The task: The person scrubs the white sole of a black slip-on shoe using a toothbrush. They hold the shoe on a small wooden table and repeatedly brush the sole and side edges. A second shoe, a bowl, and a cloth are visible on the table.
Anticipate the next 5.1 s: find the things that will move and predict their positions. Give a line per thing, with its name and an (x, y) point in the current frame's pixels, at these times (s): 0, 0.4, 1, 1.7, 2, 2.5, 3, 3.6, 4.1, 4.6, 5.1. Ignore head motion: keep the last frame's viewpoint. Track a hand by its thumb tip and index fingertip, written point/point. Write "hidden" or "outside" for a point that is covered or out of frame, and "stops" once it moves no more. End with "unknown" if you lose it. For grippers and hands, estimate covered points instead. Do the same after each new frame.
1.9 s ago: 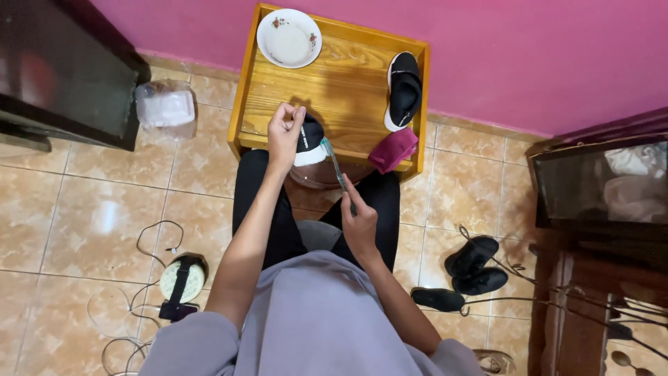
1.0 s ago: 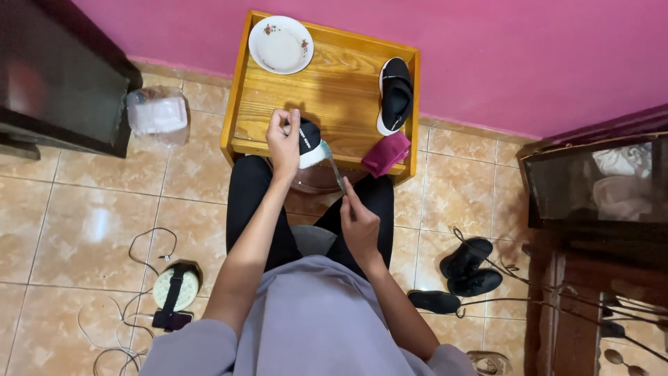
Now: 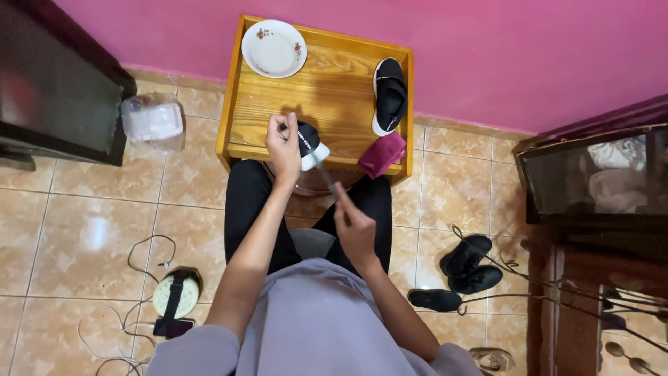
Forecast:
black slip-on shoe with white sole: (309, 143) (304, 142) (301, 144) (280, 135) (284, 139) (283, 140) (288, 140) (291, 140) (294, 140) (298, 142) (296, 147)
teal toothbrush: (324, 172) (314, 184) (362, 137) (347, 130) (331, 145) (326, 143) (327, 143) (321, 158) (305, 175) (310, 183) (308, 188)
left hand: (290, 115)/(289, 127) (286, 114)/(285, 125) (335, 129)/(329, 127) (268, 165)/(256, 152) (265, 174)/(260, 155) (264, 173)/(262, 150) (268, 174)/(267, 155) (272, 175)/(272, 156) (276, 174)/(274, 156) (280, 178)/(279, 160) (282, 183)/(276, 167)
right hand: (341, 206)/(337, 187) (334, 211)/(325, 194) (319, 156)/(340, 158) (336, 152)/(340, 164) (336, 164)/(336, 161) (330, 160)/(332, 154) (331, 164)/(330, 157) (324, 179)/(325, 171) (314, 201)/(313, 193) (316, 207)/(315, 201) (315, 213)/(315, 205)

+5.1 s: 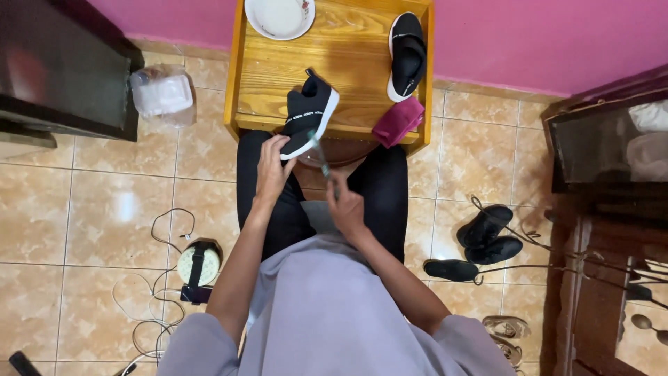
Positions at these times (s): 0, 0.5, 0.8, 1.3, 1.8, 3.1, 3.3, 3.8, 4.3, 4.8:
black slip-on shoe with white sole: (308, 116) (305, 117) (302, 115) (296, 108) (298, 110) (288, 106) (289, 108) stops
teal toothbrush: (322, 159) (328, 155) (339, 123) (329, 118) (341, 111) (327, 119) (334, 109) (335, 101) (334, 107) (338, 114)
left hand: (295, 155)/(288, 137) (297, 157)/(291, 139) (291, 157)/(287, 136) (283, 149)/(276, 133) (279, 148)/(271, 137) (275, 143)/(263, 130) (275, 144)/(264, 132) stops
right hand: (330, 185)/(330, 177) (339, 179)/(336, 171) (350, 144)/(347, 138) (339, 141)/(338, 135) (346, 132)/(345, 128) (335, 142)/(334, 136) (340, 132)/(340, 124) (342, 122)/(340, 118) (337, 128)/(341, 124) (340, 132)/(340, 129)

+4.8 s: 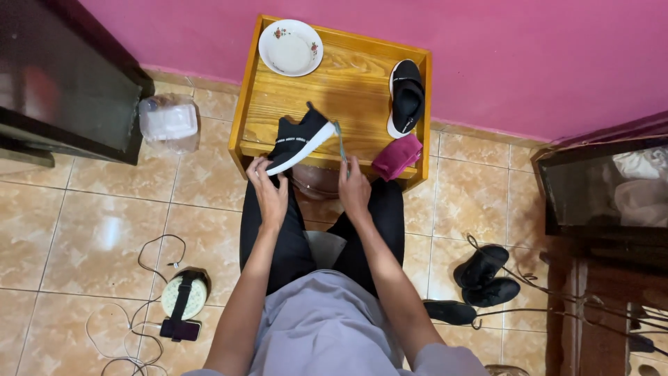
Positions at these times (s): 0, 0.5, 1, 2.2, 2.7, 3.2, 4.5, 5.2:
teal toothbrush: (341, 146) (326, 159) (334, 162) (315, 187) (311, 187) (338, 147) stops
left hand: (279, 174)/(271, 164) (277, 173)/(269, 162) (277, 174)/(271, 162) (298, 175)/(288, 161) (292, 174)/(282, 159) (267, 173)/(261, 159) (274, 170)/(271, 158) (273, 171)/(271, 157)
right hand: (343, 163)/(343, 161) (333, 182)/(332, 177) (337, 178)/(339, 172) (325, 213)/(323, 204) (323, 211)/(320, 201) (345, 170)/(344, 164) stops

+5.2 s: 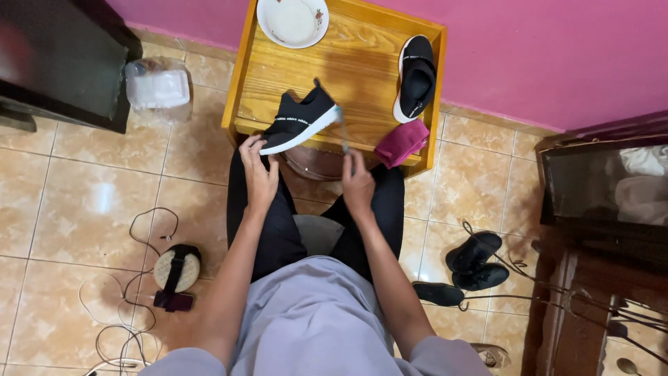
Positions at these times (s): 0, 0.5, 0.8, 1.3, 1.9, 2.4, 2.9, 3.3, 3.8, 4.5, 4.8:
teal toothbrush: (343, 135) (314, 157) (343, 130) (337, 137) (338, 139) (346, 132) (348, 142) (343, 143) (344, 140) (306, 174) (302, 176)
left hand: (268, 156)/(266, 141) (268, 155)/(266, 142) (269, 155)/(266, 142) (270, 155)/(266, 142) (271, 155)/(268, 141) (272, 155)/(270, 139) (267, 157)/(263, 142) (272, 156)/(273, 140) (270, 156)/(269, 138) (281, 161)/(285, 142) (283, 161)/(286, 144)
right hand: (347, 158)/(346, 154) (324, 181)/(323, 176) (348, 154)/(349, 150) (342, 162)/(343, 151) (345, 164)/(347, 152) (348, 154)/(349, 144) (353, 167)/(355, 155) (347, 169)/(350, 157) (350, 162)/(351, 152) (320, 198)/(319, 185) (314, 202)/(315, 188)

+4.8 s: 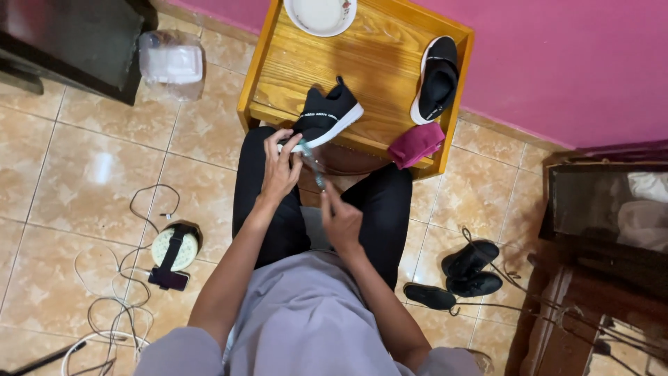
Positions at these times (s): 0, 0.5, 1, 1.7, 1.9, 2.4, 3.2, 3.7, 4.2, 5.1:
teal toothbrush: (314, 168) (315, 171) (360, 129) (358, 130) (352, 129) (345, 144) (348, 145) (368, 131) (364, 132) (357, 142)
left hand: (296, 151)/(302, 134) (306, 151)/(297, 129) (284, 146)/(285, 126) (281, 143)/(286, 127) (281, 144)/(286, 128) (281, 145)/(288, 130) (302, 146)/(291, 136) stops
right hand: (324, 195)/(326, 182) (325, 198)/(327, 182) (366, 156)/(366, 145) (364, 154)/(363, 143) (359, 153)/(360, 145) (354, 167)/(352, 156) (354, 171)/(354, 158) (372, 152)/(372, 144) (367, 156)/(368, 145) (360, 167)/(362, 154)

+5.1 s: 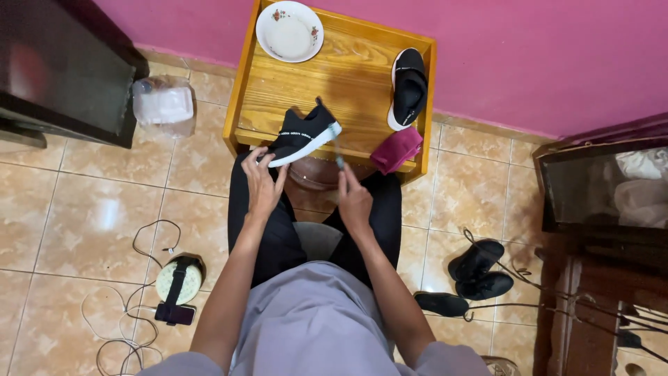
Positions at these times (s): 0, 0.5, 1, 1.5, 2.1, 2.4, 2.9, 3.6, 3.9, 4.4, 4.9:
teal toothbrush: (337, 153) (332, 155) (339, 150) (346, 138) (322, 172) (335, 153) (331, 147) (338, 131) (339, 136) stops
right hand: (343, 176)/(343, 164) (338, 180)/(339, 167) (345, 172)/(346, 161) (350, 160)/(351, 152) (329, 197)/(329, 184) (342, 176)/(339, 166) (334, 171)/(338, 150) (338, 158)/(340, 138) (341, 161)/(343, 142) (341, 161)/(343, 140) (336, 166)/(338, 144)

